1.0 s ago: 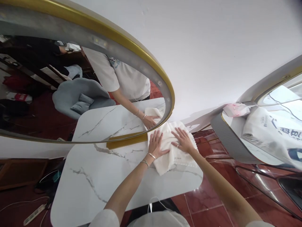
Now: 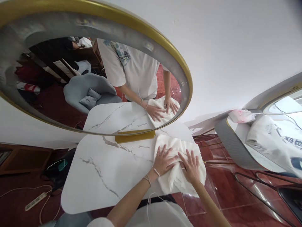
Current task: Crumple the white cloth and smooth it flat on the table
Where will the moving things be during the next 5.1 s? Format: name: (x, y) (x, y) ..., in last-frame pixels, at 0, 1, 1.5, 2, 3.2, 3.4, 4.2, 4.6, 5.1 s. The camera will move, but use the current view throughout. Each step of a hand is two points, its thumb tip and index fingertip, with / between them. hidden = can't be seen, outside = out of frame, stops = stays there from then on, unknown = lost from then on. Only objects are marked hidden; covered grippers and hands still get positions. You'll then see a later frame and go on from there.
white cloth: (178, 163) (156, 174) (153, 171) (121, 173) (99, 176) (98, 157) (96, 169) (99, 157) (100, 151)
left hand: (176, 167)/(179, 157) (154, 181)/(154, 168) (148, 178)/(150, 167) (111, 178)/(117, 166) (98, 177)/(96, 168) (98, 156)/(93, 147) (96, 169)/(90, 160) (99, 154)/(93, 146) (98, 148)/(94, 140)
right hand: (182, 162)/(180, 154) (161, 174)/(163, 163) (158, 166)/(159, 156) (125, 161)/(127, 150) (99, 175)/(96, 163) (99, 154)/(98, 145) (98, 168)/(96, 157) (101, 153)/(100, 144) (101, 147)/(101, 139)

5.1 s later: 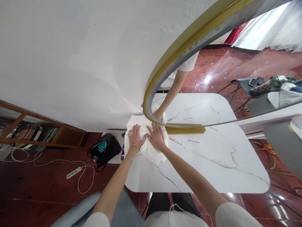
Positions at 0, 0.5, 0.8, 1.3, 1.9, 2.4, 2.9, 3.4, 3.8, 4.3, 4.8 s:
white cloth: (146, 137) (151, 174) (173, 170) (180, 163) (162, 171) (173, 162) (218, 102) (195, 88) (199, 78) (293, 33) (300, 26)
left hand: (145, 134)/(140, 126) (147, 175)/(141, 164) (171, 170)/(167, 158) (177, 159)/(175, 148) (150, 159)/(146, 151) (155, 149)/(155, 145) (170, 104)/(171, 97) (171, 93)/(169, 78) (168, 78)/(148, 57) (292, 2)/outside (255, 13)/outside
right hand: (147, 134)/(147, 126) (151, 178)/(146, 166) (175, 171)/(174, 160) (182, 159)/(183, 150) (175, 155)/(174, 148) (194, 146)/(189, 142) (238, 111)/(265, 97) (191, 97)/(196, 84) (183, 90)/(177, 77) (275, 47)/outside (289, 32)/outside

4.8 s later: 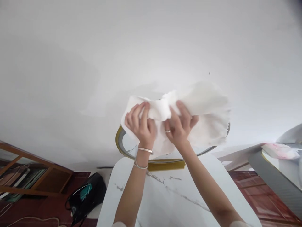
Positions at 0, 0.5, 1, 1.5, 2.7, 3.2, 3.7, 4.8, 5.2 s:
white cloth: (164, 121) (195, 119) (193, 142) (183, 163) (191, 154) (178, 164) (180, 147) (169, 161) (173, 143)
left hand: (146, 118)/(148, 105) (188, 116)/(196, 104) (191, 144)/(202, 138) (176, 164)/(185, 167) (181, 157)/(188, 155) (172, 165)/(174, 168) (166, 148)/(172, 146) (159, 169)/(161, 158) (169, 156)/(162, 143)
right hand: (165, 121)/(169, 107) (199, 121)/(208, 113) (199, 145)/(202, 142) (191, 165)/(186, 162) (201, 156)/(197, 152) (186, 169)/(179, 164) (188, 149)/(186, 143) (180, 162)/(170, 156) (176, 148)/(174, 138)

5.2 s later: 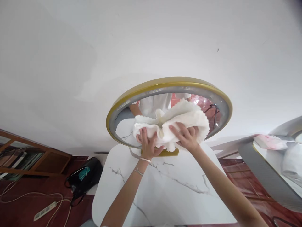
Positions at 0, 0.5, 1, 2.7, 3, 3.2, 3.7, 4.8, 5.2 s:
white cloth: (168, 131) (165, 133) (159, 147) (151, 151) (137, 128) (135, 129) (150, 157) (157, 161) (157, 161)
left hand: (163, 144)/(157, 131) (152, 128)/(151, 126) (147, 143)/(143, 142) (138, 154)/(137, 152) (121, 136)/(115, 134) (117, 134)/(111, 131) (144, 157)/(142, 154) (142, 167)/(143, 164) (142, 165)/(142, 161)
right hand: (170, 137)/(169, 127) (174, 132)/(169, 124) (170, 143)/(166, 139) (151, 146)/(146, 147) (134, 127)/(124, 124) (129, 133)/(124, 130) (145, 148)/(146, 154) (178, 161)/(173, 157) (176, 161)/(172, 161)

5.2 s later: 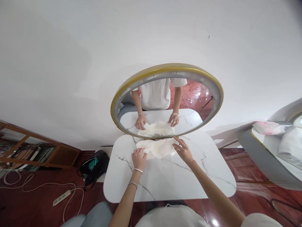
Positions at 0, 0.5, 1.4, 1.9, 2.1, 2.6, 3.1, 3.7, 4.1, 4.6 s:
white cloth: (158, 148) (160, 148) (184, 172) (216, 183) (204, 168) (201, 165) (198, 154) (196, 149) (203, 169) (198, 152)
left hand: (144, 152)/(145, 149) (146, 153)/(148, 155) (148, 159)/(146, 161) (180, 144)/(183, 146) (188, 157)/(189, 153) (194, 158)/(194, 149) (194, 146)/(188, 138) (191, 141)/(187, 134) (198, 164)/(195, 153) (198, 156)/(195, 146)
right hand: (176, 146)/(172, 147) (182, 143)/(180, 145) (231, 178)/(226, 170) (247, 149)/(242, 148) (219, 150)/(215, 144) (201, 154)/(202, 149) (198, 143)/(198, 138) (197, 138)/(194, 132) (201, 163)/(199, 152) (198, 144)/(196, 137)

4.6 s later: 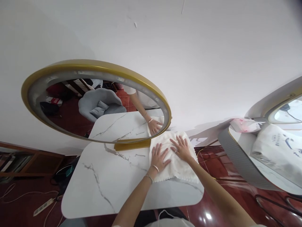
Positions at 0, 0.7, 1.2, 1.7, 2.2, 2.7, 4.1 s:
white cloth: (171, 156) (173, 181) (174, 172) (173, 179) (171, 182) (130, 182) (105, 191)
left hand: (170, 161)/(168, 149) (170, 193)/(169, 174) (171, 182)/(169, 166) (170, 187)/(167, 170) (166, 194)/(163, 174) (127, 186)/(126, 173) (95, 192)/(100, 182)
right hand: (172, 148)/(170, 140) (176, 173)/(174, 162) (175, 160)/(174, 150) (177, 177)/(178, 164) (168, 168)/(170, 157) (133, 166)/(132, 157) (115, 170)/(114, 165)

